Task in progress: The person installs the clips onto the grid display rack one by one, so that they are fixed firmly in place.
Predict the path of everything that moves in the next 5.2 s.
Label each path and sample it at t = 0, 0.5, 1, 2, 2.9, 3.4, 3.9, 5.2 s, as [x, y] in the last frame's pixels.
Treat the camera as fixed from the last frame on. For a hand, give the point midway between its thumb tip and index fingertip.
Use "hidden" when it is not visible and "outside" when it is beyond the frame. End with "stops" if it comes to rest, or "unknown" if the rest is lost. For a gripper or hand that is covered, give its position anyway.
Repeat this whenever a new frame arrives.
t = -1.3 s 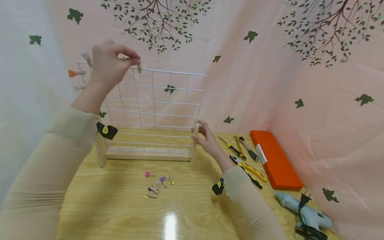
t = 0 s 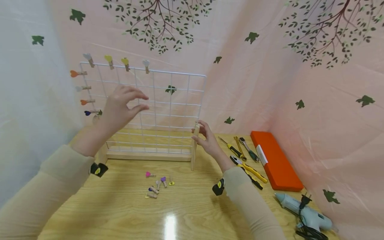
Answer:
pink heart clip: [150, 174] [150, 174] [150, 174] [150, 155] [158, 79] [163, 65] [164, 69] [162, 69]
left hand: [149, 104] [152, 159] [151, 174] [151, 155] [161, 73] [167, 58] [168, 63] [97, 135]

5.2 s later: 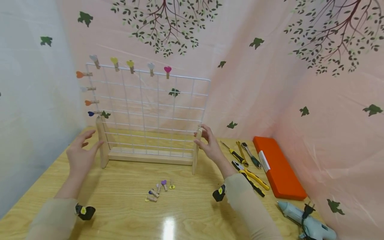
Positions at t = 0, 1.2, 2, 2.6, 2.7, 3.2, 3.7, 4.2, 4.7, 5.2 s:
yellow heart clip: [172, 185] [172, 185] [172, 185] [172, 185] [172, 185] [172, 184] [179, 187] [175, 171] [182, 118] [184, 72]
left hand: [100, 135] [104, 127] [104, 131] stops
right hand: [198, 133] [198, 133] [199, 133] [184, 169] [181, 176] [173, 189] [178, 189] [175, 171] [181, 115] [184, 66]

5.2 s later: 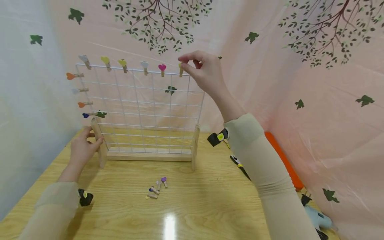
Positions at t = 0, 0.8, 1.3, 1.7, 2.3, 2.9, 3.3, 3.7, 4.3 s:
purple heart clip: [164, 181] [164, 181] [164, 181] [164, 181] [166, 180] [177, 161] [191, 123] [200, 73] [199, 74]
right hand: [181, 63] [180, 75] [167, 155] [163, 177] [164, 181] [175, 162] [188, 121] [200, 70] [199, 67]

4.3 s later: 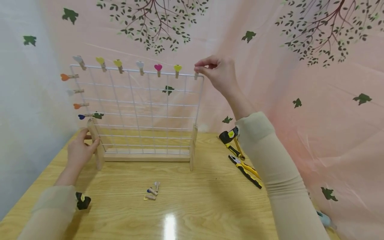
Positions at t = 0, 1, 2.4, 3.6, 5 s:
white heart clip: [157, 185] [157, 185] [161, 178] [210, 88] [206, 88]
right hand: [196, 67] [164, 156] [161, 178] [211, 89] [174, 151]

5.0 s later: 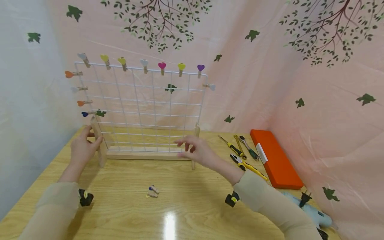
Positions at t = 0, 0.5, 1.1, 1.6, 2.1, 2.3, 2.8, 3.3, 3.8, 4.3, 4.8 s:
dark blue heart clip: [153, 189] [153, 189] [157, 187] [163, 183] [172, 167] [181, 154] [213, 112] [211, 102] [206, 100] stops
right hand: [176, 149] [157, 189] [156, 192] [164, 183] [170, 170] [180, 153] [215, 111] [216, 101] [209, 99] [208, 105] [169, 160]

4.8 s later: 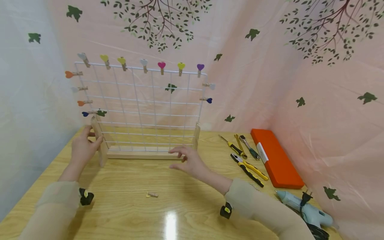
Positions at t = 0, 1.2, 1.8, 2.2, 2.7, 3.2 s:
yellow heart clip: [152, 195] [152, 194] [167, 188] [183, 165] [207, 125] [209, 115]
right hand: [169, 159] [153, 194] [166, 188] [180, 164] [210, 123] [211, 114]

